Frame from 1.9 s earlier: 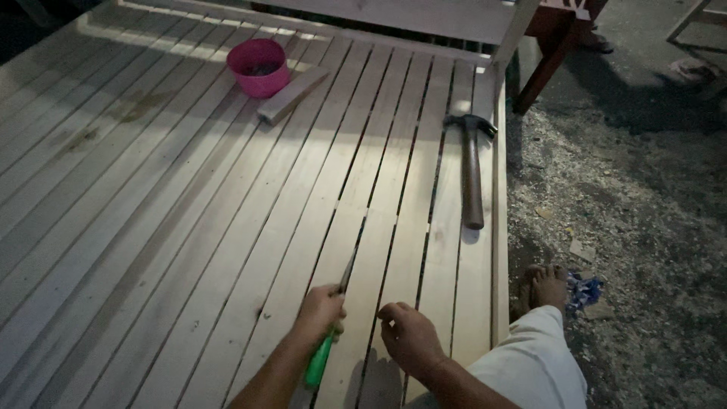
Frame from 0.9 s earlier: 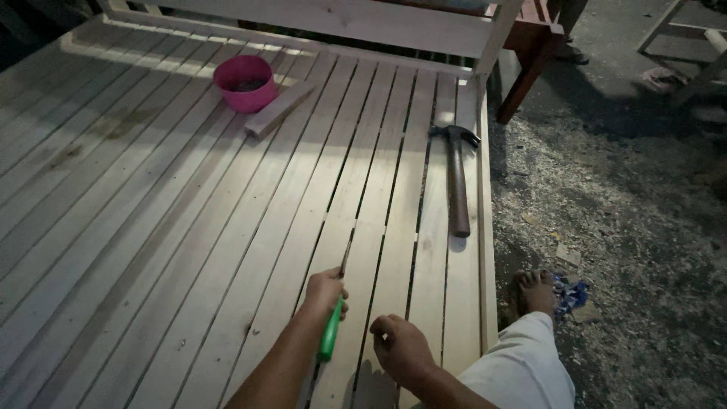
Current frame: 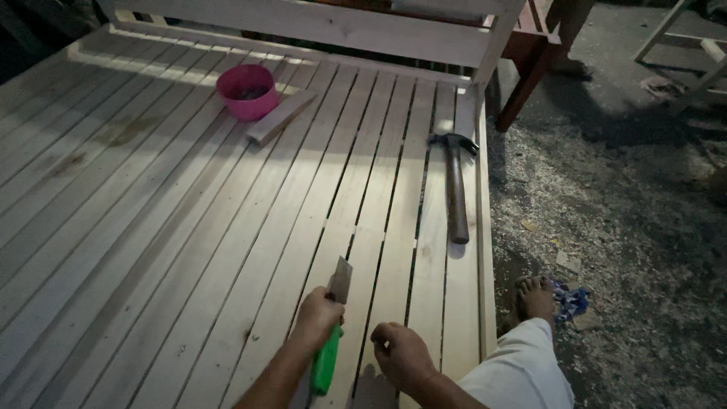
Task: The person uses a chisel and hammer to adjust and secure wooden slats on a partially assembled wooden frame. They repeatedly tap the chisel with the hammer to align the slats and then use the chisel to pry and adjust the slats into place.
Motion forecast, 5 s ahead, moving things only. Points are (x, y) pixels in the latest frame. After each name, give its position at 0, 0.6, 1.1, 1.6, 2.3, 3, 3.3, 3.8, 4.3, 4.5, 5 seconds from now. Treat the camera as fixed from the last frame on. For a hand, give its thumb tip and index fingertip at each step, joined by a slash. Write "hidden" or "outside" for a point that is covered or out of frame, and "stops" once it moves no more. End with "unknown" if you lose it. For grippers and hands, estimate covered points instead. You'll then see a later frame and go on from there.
green-handled chisel: (334, 323) (333, 320) (338, 301) (338, 311) (342, 293) (342, 286) (341, 297) (345, 296) (346, 294) (349, 297) (352, 297)
left hand: (340, 305)/(336, 299) (334, 305)/(331, 293) (339, 283)/(340, 269) (342, 299)/(341, 281) (346, 282)/(352, 272) (346, 273)/(350, 279) (346, 284)/(352, 281) (352, 277)/(351, 276) (310, 291)/(320, 266) (305, 291)/(319, 264) (303, 293)/(322, 265)
right hand: (379, 346)/(376, 343) (375, 349)/(372, 346) (376, 351)/(375, 348) (378, 352)/(376, 351) (375, 351)/(374, 349) (375, 350)/(372, 348) (368, 341)/(367, 341) (353, 292)/(336, 306) (351, 291)/(340, 290) (351, 296)/(350, 294) (355, 295)/(351, 288)

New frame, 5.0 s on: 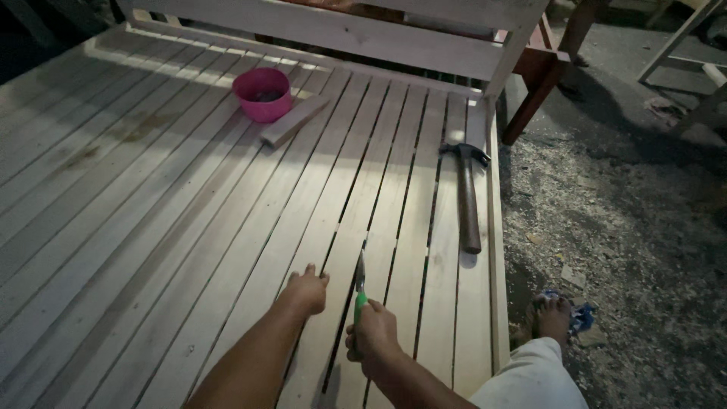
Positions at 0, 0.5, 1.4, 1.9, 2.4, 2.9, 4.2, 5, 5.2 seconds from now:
green-handled chisel: (360, 303) (361, 291) (352, 325) (353, 315) (364, 317) (340, 377) (374, 308) (342, 381) (341, 374)
left hand: (309, 297)/(328, 270) (306, 294)/(325, 269) (313, 293)/(328, 266) (309, 294)/(330, 267) (319, 289)/(328, 277) (317, 291)/(315, 286) unknown
right hand: (364, 301)/(360, 294) (364, 287)/(354, 296) (347, 319)/(344, 321) (354, 305)/(346, 298) (363, 304)/(354, 315) (322, 385)/(329, 402) (379, 303)/(367, 309) (336, 373)/(342, 369) (337, 368)/(339, 372)

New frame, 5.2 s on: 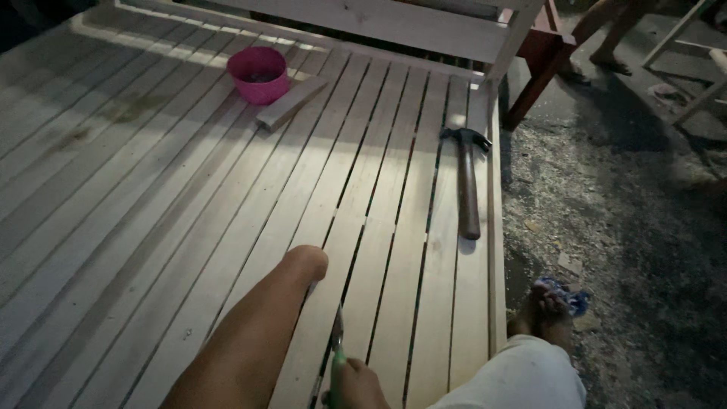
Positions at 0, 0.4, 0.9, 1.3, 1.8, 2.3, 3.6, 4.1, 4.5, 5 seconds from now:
green-handled chisel: (338, 358) (345, 349) (348, 354) (347, 348) (345, 345) (344, 366) (337, 364) (424, 292) (432, 281) (434, 281)
right hand: (335, 351)/(337, 355) (345, 344)/(341, 351) (347, 353)/(345, 362) (349, 346)/(343, 349) (343, 339)/(334, 340) (322, 382)/(335, 379) (336, 355)/(326, 359) (415, 282)/(418, 269) (432, 267)/(439, 257) (428, 267)/(432, 264)

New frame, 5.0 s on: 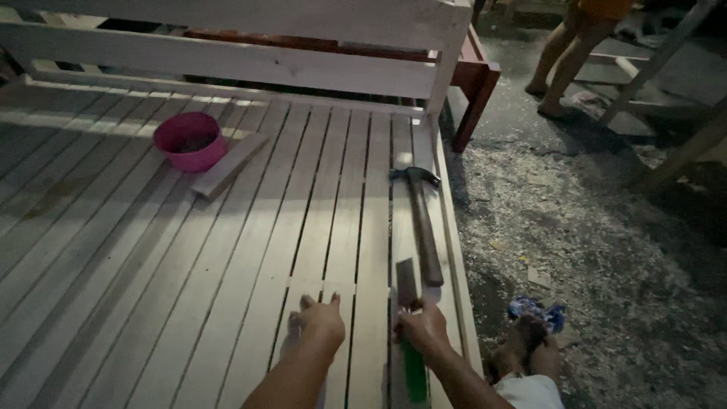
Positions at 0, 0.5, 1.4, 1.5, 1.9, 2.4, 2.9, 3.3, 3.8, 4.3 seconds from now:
green-handled chisel: (410, 328) (395, 327) (394, 335) (395, 325) (396, 320) (395, 307) (391, 343) (405, 361) (452, 385) (448, 396)
left hand: (330, 337)/(333, 291) (331, 353)/(334, 295) (332, 349)/(337, 295) (332, 346)/(337, 294) (332, 352)/(336, 293) (330, 351)/(333, 292) (329, 340)/(334, 289) (323, 355)/(329, 287) (330, 330)/(339, 292) (374, 353)/(387, 313)
right hand: (401, 314)/(406, 309) (389, 317)/(396, 300) (388, 320)/(395, 305) (389, 312)/(395, 295) (390, 306)/(393, 291) (383, 295)/(392, 283) (383, 343)/(392, 322) (395, 365)/(404, 344) (444, 390)/(440, 369) (445, 408)/(442, 390)

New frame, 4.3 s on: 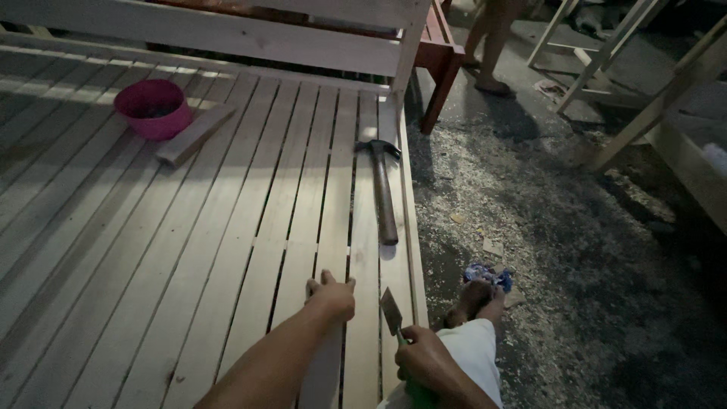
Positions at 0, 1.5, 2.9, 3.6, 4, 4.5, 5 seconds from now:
green-handled chisel: (404, 345) (390, 327) (393, 320) (395, 315) (398, 312) (392, 311) (381, 315)
left hand: (338, 312)/(352, 277) (337, 316)/(353, 278) (335, 309)/(348, 280) (334, 318)/(348, 283) (334, 319)/(347, 284) (333, 321)/(347, 292) (334, 323)/(346, 297)
right hand: (400, 355)/(399, 342) (385, 330)/(384, 317) (387, 319)/(387, 307) (387, 321)/(385, 311) (392, 314)/(395, 300) (387, 311)/(392, 296) (377, 315)/(385, 304)

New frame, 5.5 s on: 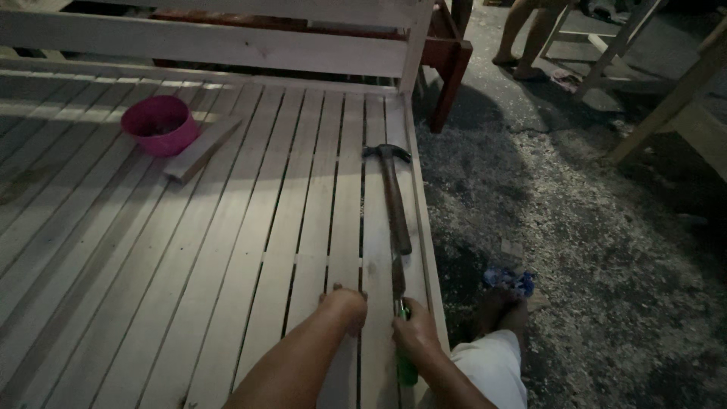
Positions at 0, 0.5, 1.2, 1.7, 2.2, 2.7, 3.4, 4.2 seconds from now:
green-handled chisel: (402, 319) (399, 320) (403, 312) (401, 313) (397, 294) (397, 288) (398, 280) (399, 282)
left hand: (350, 336)/(359, 311) (350, 337)/(356, 315) (350, 337)/(352, 320) (349, 339)/(349, 324) stops
right hand: (394, 318)/(400, 303) (393, 320)/(402, 301) (398, 313)/(406, 294) (398, 310)/(400, 296) (393, 294)/(399, 280) (389, 299)/(391, 301) (393, 287)/(390, 291) (396, 290)/(397, 289)

